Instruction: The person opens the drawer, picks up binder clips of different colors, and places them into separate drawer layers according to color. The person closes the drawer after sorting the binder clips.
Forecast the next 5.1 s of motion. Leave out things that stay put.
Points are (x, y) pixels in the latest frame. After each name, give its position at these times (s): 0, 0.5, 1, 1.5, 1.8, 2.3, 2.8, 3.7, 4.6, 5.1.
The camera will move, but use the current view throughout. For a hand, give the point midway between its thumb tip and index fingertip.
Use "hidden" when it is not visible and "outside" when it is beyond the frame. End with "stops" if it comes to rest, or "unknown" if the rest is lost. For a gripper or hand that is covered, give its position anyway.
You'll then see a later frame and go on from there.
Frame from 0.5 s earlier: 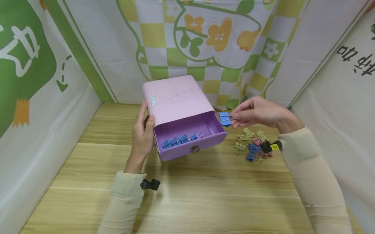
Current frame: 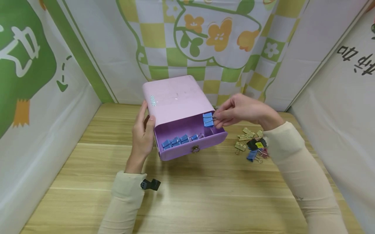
blue binder clip: (208, 120) (202, 124) (205, 128) (206, 132) stops
blue binder clip: (251, 156) (251, 156) (251, 156) (251, 156) (251, 156) (251, 156) (251, 156) (249, 157) (237, 139) (229, 119)
right hand: (209, 119) (202, 121) (204, 121) (215, 116) (225, 120) (243, 135) (255, 150) (246, 156) (238, 138) (231, 118)

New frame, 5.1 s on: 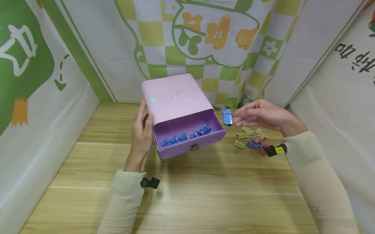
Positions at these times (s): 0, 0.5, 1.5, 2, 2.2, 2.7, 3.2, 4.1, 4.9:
blue binder clip: (227, 117) (206, 121) (191, 123) (192, 127) stops
blue binder clip: (253, 146) (253, 146) (253, 146) (253, 146) (253, 146) (253, 146) (253, 146) (249, 145) (242, 150)
right hand: (230, 116) (210, 117) (194, 119) (196, 119) (202, 114) (224, 113) (243, 129) (246, 145) (244, 148)

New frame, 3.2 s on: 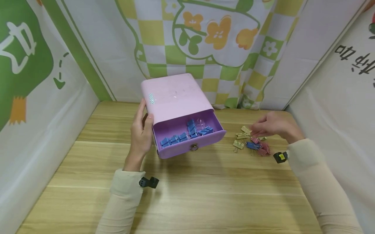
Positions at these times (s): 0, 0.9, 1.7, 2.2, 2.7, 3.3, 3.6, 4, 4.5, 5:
blue binder clip: (253, 146) (248, 146) (241, 150) (236, 154) (235, 147) (234, 122) (225, 118) (210, 118) (202, 121) (194, 126)
right hand: (242, 129) (246, 145) (243, 149) (234, 148) (233, 141) (235, 117) (227, 111) (214, 110) (203, 112) (196, 118)

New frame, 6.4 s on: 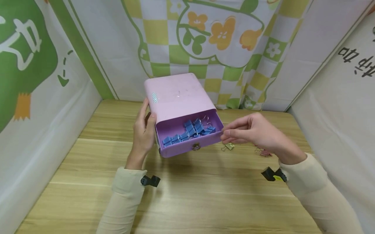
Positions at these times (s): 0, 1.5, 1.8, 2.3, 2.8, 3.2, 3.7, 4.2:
purple top drawer: (192, 136) (192, 135) (191, 135) (191, 131) (188, 123) (186, 120) stops
left hand: (147, 105) (147, 105) (147, 105) (147, 105) (147, 105) (146, 104) (147, 105) (151, 112)
right hand: (218, 133) (185, 153) (187, 149) (186, 140) (181, 129) (180, 125) (180, 126) (188, 136)

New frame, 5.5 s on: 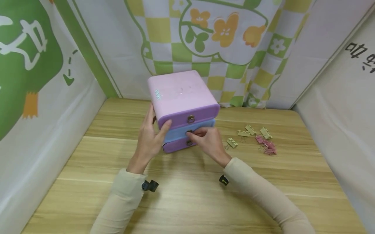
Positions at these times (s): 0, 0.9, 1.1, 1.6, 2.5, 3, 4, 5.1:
light blue drawer: (186, 132) (187, 132) (187, 131) (189, 133) (193, 142) stops
left hand: (157, 111) (162, 112) (163, 111) (163, 111) (163, 111) (162, 112) (150, 102) unknown
right hand: (184, 135) (180, 137) (181, 136) (181, 138) (188, 154) (191, 160) (216, 152) (224, 143)

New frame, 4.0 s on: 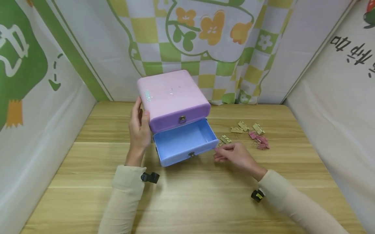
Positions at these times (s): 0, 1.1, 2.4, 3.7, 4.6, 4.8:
yellow binder clip: (225, 139) (221, 140) (217, 124) (166, 152) stops
right hand: (209, 151) (217, 141) (217, 120) (166, 146) (194, 122) (210, 119)

